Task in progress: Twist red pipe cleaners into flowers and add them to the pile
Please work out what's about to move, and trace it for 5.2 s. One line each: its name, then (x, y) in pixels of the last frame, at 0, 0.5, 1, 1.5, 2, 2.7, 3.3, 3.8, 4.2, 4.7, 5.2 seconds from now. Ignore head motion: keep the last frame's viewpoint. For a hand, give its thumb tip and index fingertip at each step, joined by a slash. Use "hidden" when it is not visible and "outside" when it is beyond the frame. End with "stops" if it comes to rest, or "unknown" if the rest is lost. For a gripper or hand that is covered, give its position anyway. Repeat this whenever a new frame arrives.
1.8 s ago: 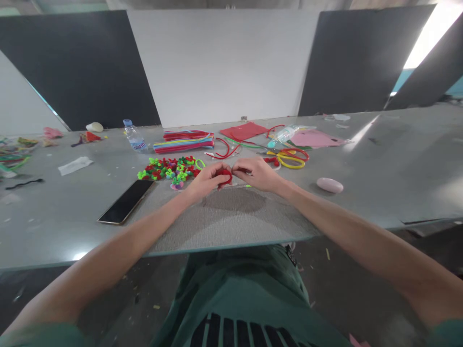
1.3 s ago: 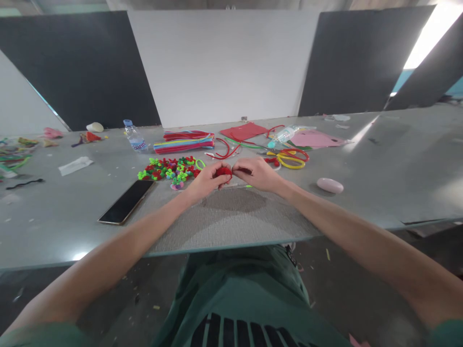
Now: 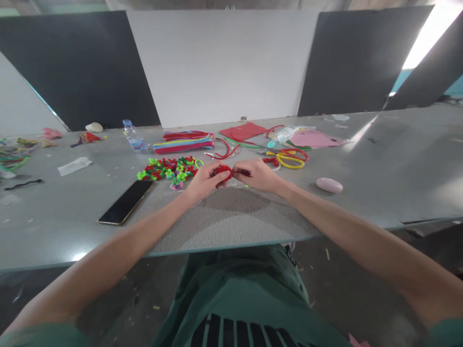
left hand: (232, 173)/(228, 178) (229, 172)/(227, 178) (230, 169)/(226, 178) (229, 166)/(224, 178) (229, 166)/(225, 177) (229, 165)/(224, 176) (228, 165)/(225, 176) (229, 171)/(225, 181) (229, 178)/(227, 173) (227, 177)/(230, 176) (224, 182)/(227, 180)

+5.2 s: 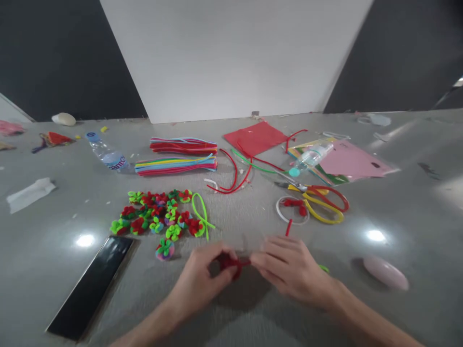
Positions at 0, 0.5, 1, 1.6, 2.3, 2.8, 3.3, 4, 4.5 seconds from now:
red pipe cleaner flower: (231, 264) (244, 267) (248, 272) (236, 276) (239, 251) (238, 255) stops
left hand: (232, 268)/(236, 267) (230, 271)/(245, 269) (240, 270)/(251, 278) (237, 266)/(241, 273) (241, 247)/(239, 236) (240, 251)/(238, 249) (236, 252)/(237, 253) (236, 254)/(240, 260) (235, 251)/(239, 257)
right hand: (257, 258)/(257, 268) (260, 256)/(260, 270) (268, 261)/(265, 273) (252, 246)/(249, 251) (249, 243)/(241, 246) (247, 247)/(243, 253) (246, 250)/(241, 255) (247, 252)/(247, 261) (247, 250)/(246, 257)

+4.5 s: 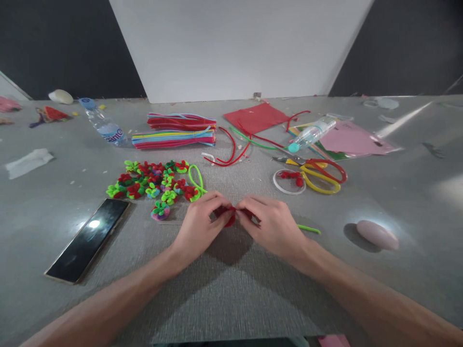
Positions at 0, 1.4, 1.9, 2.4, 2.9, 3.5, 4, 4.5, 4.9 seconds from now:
red pipe cleaner flower: (231, 217) (235, 220) (235, 220) (234, 221) (236, 222) (239, 230) (236, 230) (235, 230) (234, 234)
left hand: (230, 212)/(233, 216) (227, 215)/(235, 215) (228, 213)/(233, 215) (230, 212)/(235, 217) (228, 214)/(236, 217) (239, 218)/(238, 223) (237, 220)/(237, 225) (234, 218)/(236, 223) (236, 224)/(236, 229)
right hand: (242, 211)/(240, 218) (242, 212)/(239, 219) (241, 211)/(238, 218) (242, 212)/(239, 220) (248, 212)/(240, 227) (241, 216)/(243, 223) (240, 220)/(241, 225) (237, 219)/(240, 223) (240, 225)/(240, 226)

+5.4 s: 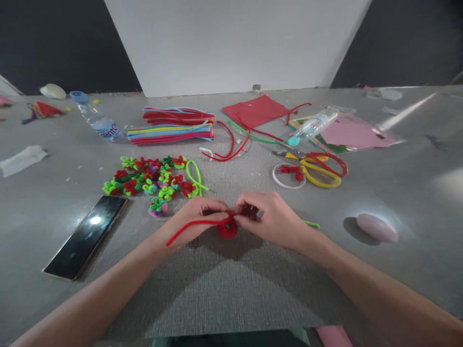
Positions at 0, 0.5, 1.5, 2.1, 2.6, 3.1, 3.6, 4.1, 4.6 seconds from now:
left hand: (233, 217)/(228, 231) (231, 215)/(230, 220) (233, 215)/(232, 221) (236, 216)/(234, 221) (235, 225)/(234, 229) (236, 217)/(235, 220) (231, 215)/(231, 215) (229, 214)/(230, 216) (229, 206)/(229, 214)
right hand: (239, 217)/(241, 219) (234, 218)/(236, 221) (239, 213)/(238, 221) (238, 214)/(239, 222) (237, 216)/(238, 224) (237, 209)/(238, 217) (238, 213)/(237, 217) (239, 213)/(238, 218) (235, 208)/(236, 216)

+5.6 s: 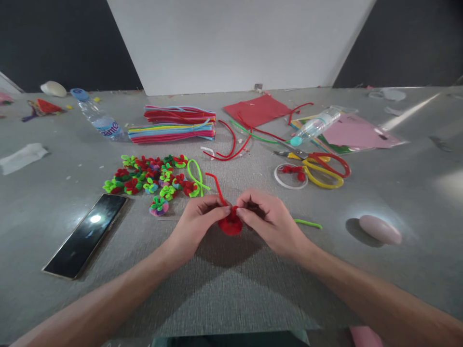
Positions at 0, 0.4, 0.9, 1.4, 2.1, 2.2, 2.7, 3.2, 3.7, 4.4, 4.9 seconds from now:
red pipe cleaner flower: (231, 222) (234, 219) (226, 208) (225, 211) (224, 208) (224, 209) (223, 209) (222, 211) (228, 219) (230, 223) (233, 224)
left hand: (232, 208)/(231, 218) (229, 209)/(231, 214) (232, 212)/(233, 211) (230, 207)/(230, 202) (229, 211)/(234, 214) (230, 213)/(232, 217) (230, 208)/(228, 216) (227, 209)/(231, 211) (236, 215)/(235, 224) (237, 212)/(240, 222) (235, 212)/(234, 213)
right hand: (239, 209)/(240, 217) (240, 207)/(243, 215) (243, 205)/(233, 201) (247, 198)/(245, 199) (252, 190)/(254, 194) (250, 193)/(255, 198) (245, 200)/(241, 203) (244, 202)/(247, 212) (242, 206)/(239, 214) (244, 203)/(240, 210) (240, 206)/(236, 213)

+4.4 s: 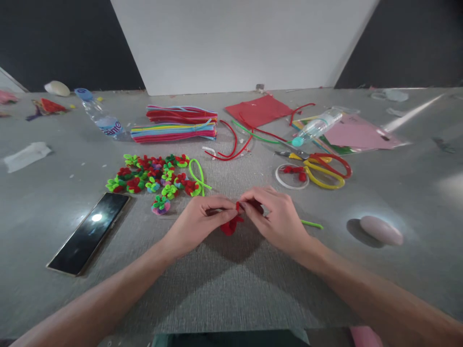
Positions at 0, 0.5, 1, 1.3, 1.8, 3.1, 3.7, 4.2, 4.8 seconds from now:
red pipe cleaner flower: (231, 222) (234, 223) (238, 221) (238, 221) (240, 222) (233, 232) (235, 233) (244, 228) (243, 227)
left hand: (238, 211)/(242, 221) (237, 211)/(235, 212) (234, 213)/(235, 215) (231, 213)/(231, 216) (230, 214)/(233, 221) (234, 213)/(229, 224) (236, 212)/(227, 225) (235, 219)/(236, 218) (230, 219)/(236, 224)
right hand: (245, 202)/(241, 210) (241, 205)/(237, 212) (239, 207)/(237, 215) (239, 208)/(237, 214) (244, 207)/(241, 220) (232, 219)/(236, 225) (229, 220)/(233, 226) (236, 210)/(242, 222) (235, 210)/(241, 222)

